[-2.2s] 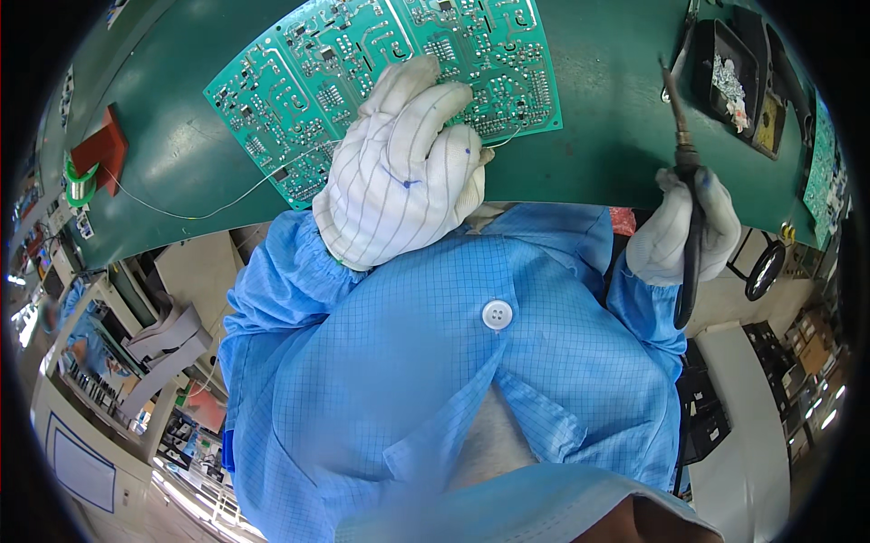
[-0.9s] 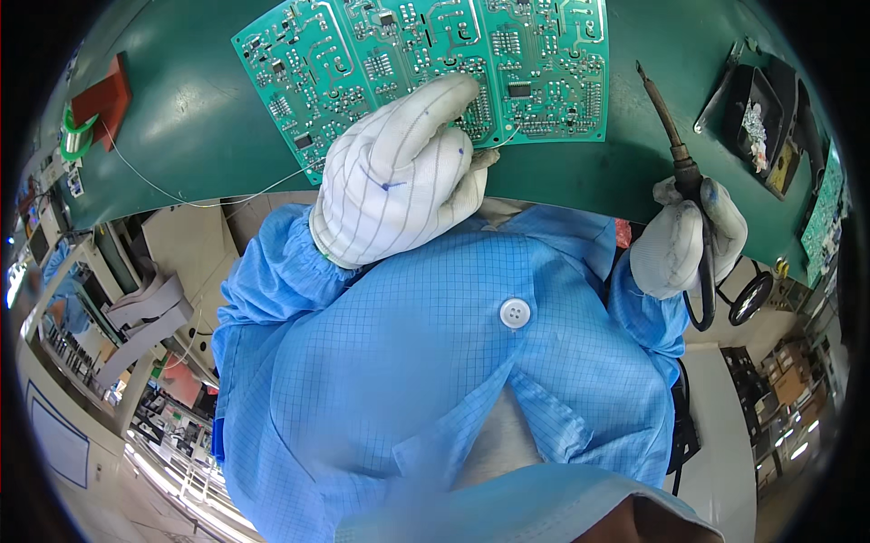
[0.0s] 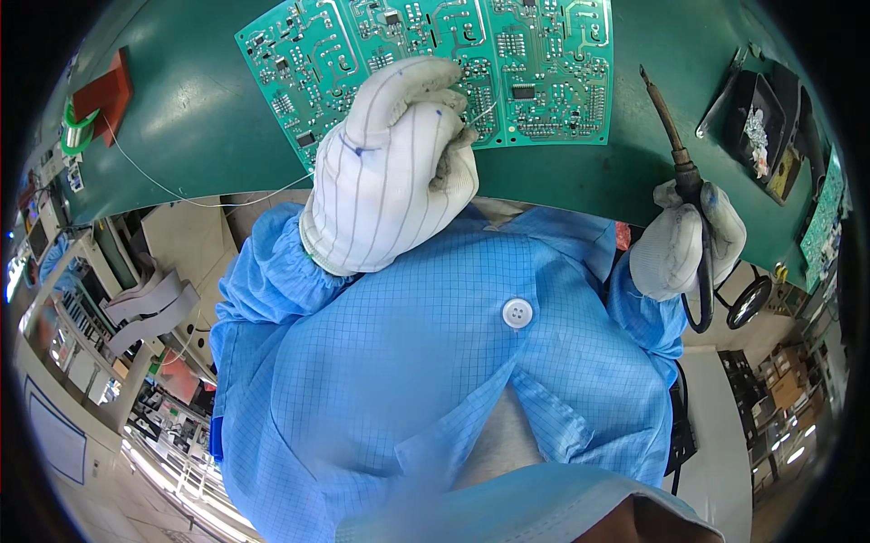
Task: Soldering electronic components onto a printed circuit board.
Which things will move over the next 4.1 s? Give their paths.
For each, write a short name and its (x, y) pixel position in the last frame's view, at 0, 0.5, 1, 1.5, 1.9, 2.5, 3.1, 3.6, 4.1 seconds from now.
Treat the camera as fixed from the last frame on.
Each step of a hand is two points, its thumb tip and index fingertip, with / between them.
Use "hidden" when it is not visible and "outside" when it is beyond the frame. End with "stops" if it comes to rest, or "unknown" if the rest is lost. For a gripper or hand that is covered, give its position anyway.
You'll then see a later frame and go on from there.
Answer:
green circuit board panel: (434, 67) (434, 67) (432, 54) (439, 51) (490, 52) stops
soldering iron: (688, 181) (657, 120) (641, 106) (647, 120) (628, 136) (614, 125) (617, 122) (630, 126) (765, 208)
thin solder wire: (296, 182) (291, 181) (252, 169) (254, 151) (293, 140) (297, 138) (297, 136) (295, 135) (293, 147)
left hand: (448, 131)/(457, 116) (454, 110)/(460, 91) (449, 84)/(435, 72) (424, 64)/(417, 57) (473, 65)/(463, 49) (465, 70)/(472, 58) (468, 77)/(462, 71) (461, 86)/(458, 77) (453, 102)/(456, 95)
right hand: (681, 208)/(706, 191) (642, 152)/(686, 132) (612, 142)/(663, 115) (615, 155)/(661, 137) (607, 169)/(650, 146) (587, 165)/(630, 134) (597, 160)/(636, 127) (618, 163)/(658, 136) (753, 215)/(769, 218)

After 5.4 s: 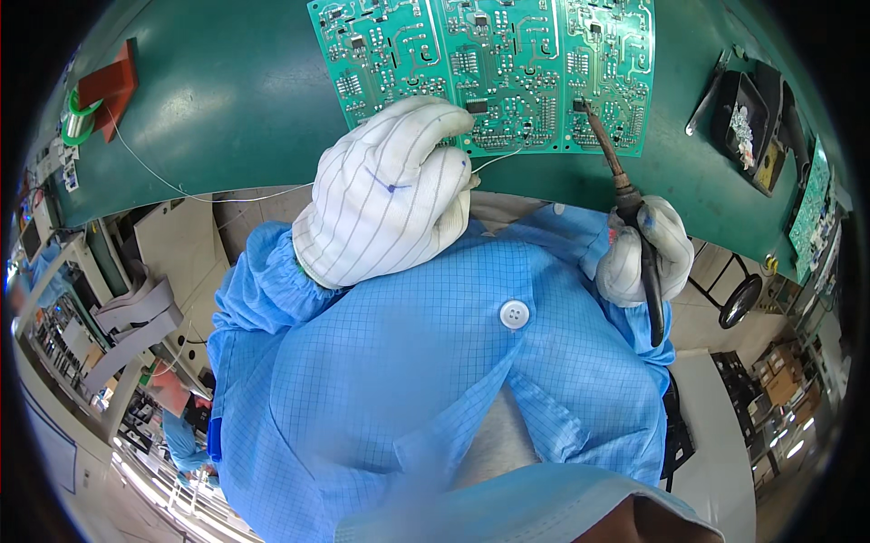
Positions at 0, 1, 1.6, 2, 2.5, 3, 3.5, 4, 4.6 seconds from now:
green circuit board panel: (503, 61) (501, 63) (501, 62) (501, 62) (501, 62) (501, 62) (501, 62) (501, 62) (538, 65)
soldering iron: (629, 202) (634, 201) (564, 213) (555, 213) (552, 213) (552, 212) (542, 217) (535, 213) (723, 204)
left hand: (446, 170)/(450, 163) (411, 185)/(413, 184) (418, 170)/(420, 172) (428, 166)/(424, 168) (431, 167)/(435, 159) (424, 168)/(436, 158) (422, 168)/(433, 158) (425, 164)/(437, 153) (440, 166)/(445, 163)
right hand: (611, 230)/(645, 213) (621, 229)/(650, 216) (548, 238)/(569, 224) (543, 235)/(559, 228) (541, 234)/(554, 225) (542, 235)/(553, 224) (532, 236)/(546, 232) (530, 231)/(539, 227) (714, 224)/(741, 219)

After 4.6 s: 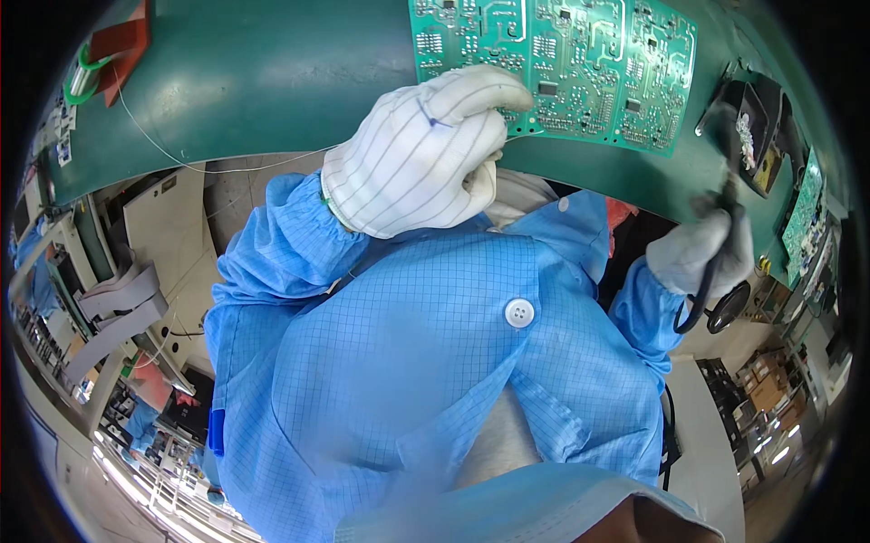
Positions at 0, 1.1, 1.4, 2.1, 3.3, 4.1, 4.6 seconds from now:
green circuit board panel: (576, 54) (596, 72) (596, 72) (594, 74) (603, 67) (609, 73) (609, 73)
soldering iron: (727, 201) (625, 191) (625, 191) (737, 195) (611, 107) (610, 86) (612, 78)
thin solder wire: (318, 151) (377, 112) (368, 121) (364, 124) (296, 93) stops
left hand: (468, 143)/(476, 139) (538, 108)/(540, 107) (527, 115)/(534, 113) (521, 125)/(527, 124) (480, 29)/(477, 14) (468, 27)/(477, 22) (471, 28)/(477, 18)
right hand: (719, 219)/(744, 215) (600, 213)/(633, 199) (599, 213)/(634, 201) (730, 208)/(748, 205) (593, 134)/(632, 118) (598, 110)/(629, 94) (611, 91)/(637, 83)

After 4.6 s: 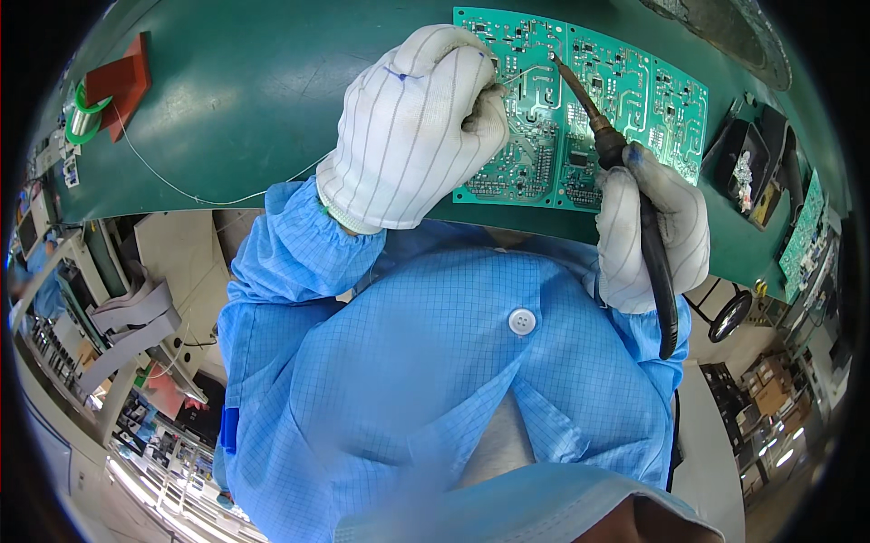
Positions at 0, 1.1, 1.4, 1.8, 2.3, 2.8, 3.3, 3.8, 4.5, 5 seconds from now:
green circuit board panel: (608, 118) (608, 118) (608, 118) (608, 118) (616, 122) (618, 128) stops
soldering iron: (610, 145) (748, 246) (740, 236) (647, 253) (626, 258) (626, 260) (604, 266) (603, 261) (619, 232) (623, 218)
thin solder wire: (310, 167) (311, 178) (314, 201) (324, 203) (320, 212) stops
left hand: (474, 86)/(481, 80) (490, 120)/(489, 107) (474, 166)/(482, 161) (466, 182)/(483, 182) (454, 200)/(467, 199) (441, 214)/(446, 215) (439, 224)/(437, 222) stops
right hand: (609, 157)/(635, 154) (737, 247)/(748, 246) (736, 252)/(746, 245) (640, 276)/(668, 263) (616, 280)/(642, 271) (615, 282)/(642, 271) (598, 302)/(615, 283) (601, 308)/(612, 278) (635, 278)/(638, 245) (647, 266)/(644, 226)

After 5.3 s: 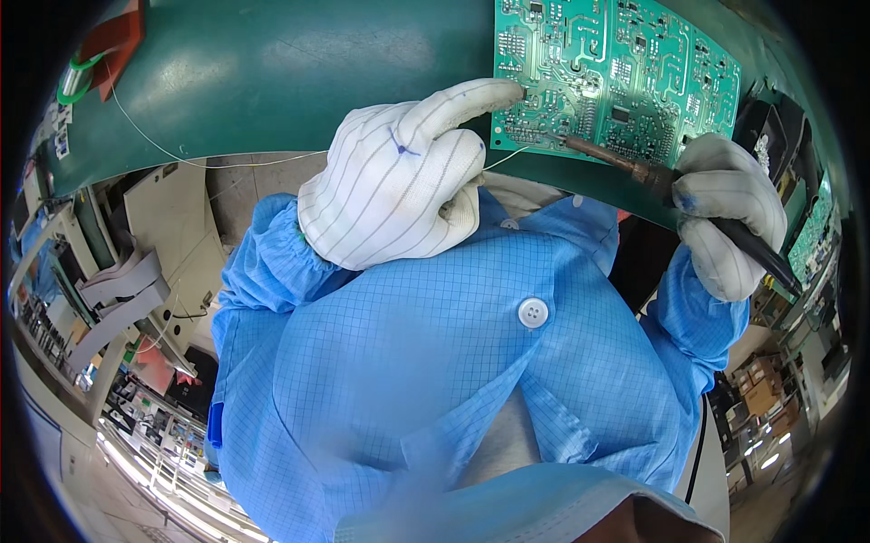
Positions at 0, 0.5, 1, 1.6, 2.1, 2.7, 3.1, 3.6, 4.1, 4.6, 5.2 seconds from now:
soldering iron: (662, 182) (783, 243) (714, 169) (666, 157) (593, 222) (590, 210) (592, 205) (702, 216) (761, 215) (687, 139) (683, 142)
thin solder wire: (310, 155) (310, 152) (309, 148) (290, 146) (293, 133) (294, 133) (294, 132) (294, 134) (290, 139) (283, 139) (273, 135)
left hand: (448, 171)/(441, 170) (442, 159)/(446, 162) (443, 146)/(450, 148) (413, 147)/(419, 146) (426, 143)/(436, 130) (429, 140)/(438, 129) (429, 140)/(435, 131) (430, 137)/(440, 128) (441, 117)/(445, 115) (465, 95)/(460, 86) (446, 68)/(448, 58)
right hand: (683, 241)/(683, 201) (772, 245)/(784, 229) (714, 200)/(734, 185) (659, 187)/(685, 169) (582, 245)/(604, 235) (580, 228)/(603, 218) (585, 232)/(611, 214) (706, 237)/(726, 220) (753, 222)/(765, 216) (683, 174)/(705, 151) (679, 176)/(704, 153)

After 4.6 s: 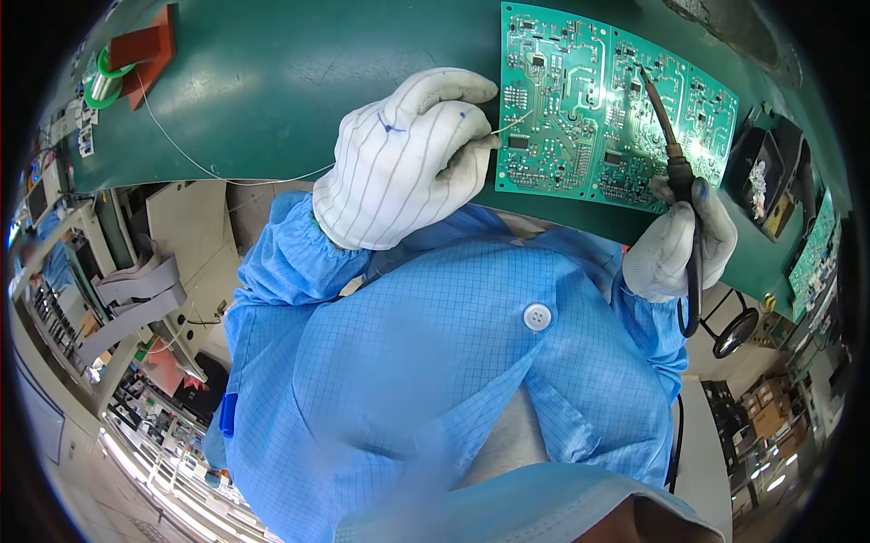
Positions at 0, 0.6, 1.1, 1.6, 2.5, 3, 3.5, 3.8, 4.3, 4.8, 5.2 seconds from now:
green circuit board panel: (644, 119) (641, 122) (641, 122) (641, 122) (639, 120) (639, 122) (641, 123) (629, 122) (640, 133) (617, 131) (617, 135)
soldering iron: (681, 174) (678, 177) (677, 177) (676, 177) (677, 173) (758, 240) (757, 227) (739, 223) (758, 220) (745, 208) (741, 209)
thin solder wire: (315, 172) (307, 169) (310, 169) (312, 175) (320, 166) (311, 168) (313, 167) (299, 172) (276, 181) (297, 169) (288, 164)
left hand: (477, 139)/(473, 132) (460, 114)/(463, 106) (444, 104)/(456, 87) (455, 118)/(451, 101) (498, 108)/(483, 50) (504, 110)/(488, 50) (491, 109)/(485, 42) (479, 99)/(473, 39) (445, 95)/(398, 70) (464, 80)/(434, 41) (485, 58)/(476, 14)
right hand: (677, 207)/(698, 184) (674, 209)/(697, 186) (680, 206)/(700, 185) (682, 207)/(700, 185) (680, 204)/(700, 179) (754, 252)/(767, 244) (751, 222)/(764, 209) (719, 199)/(738, 194) (721, 217)/(752, 214) (724, 202)/(750, 184) (714, 198)/(747, 186)

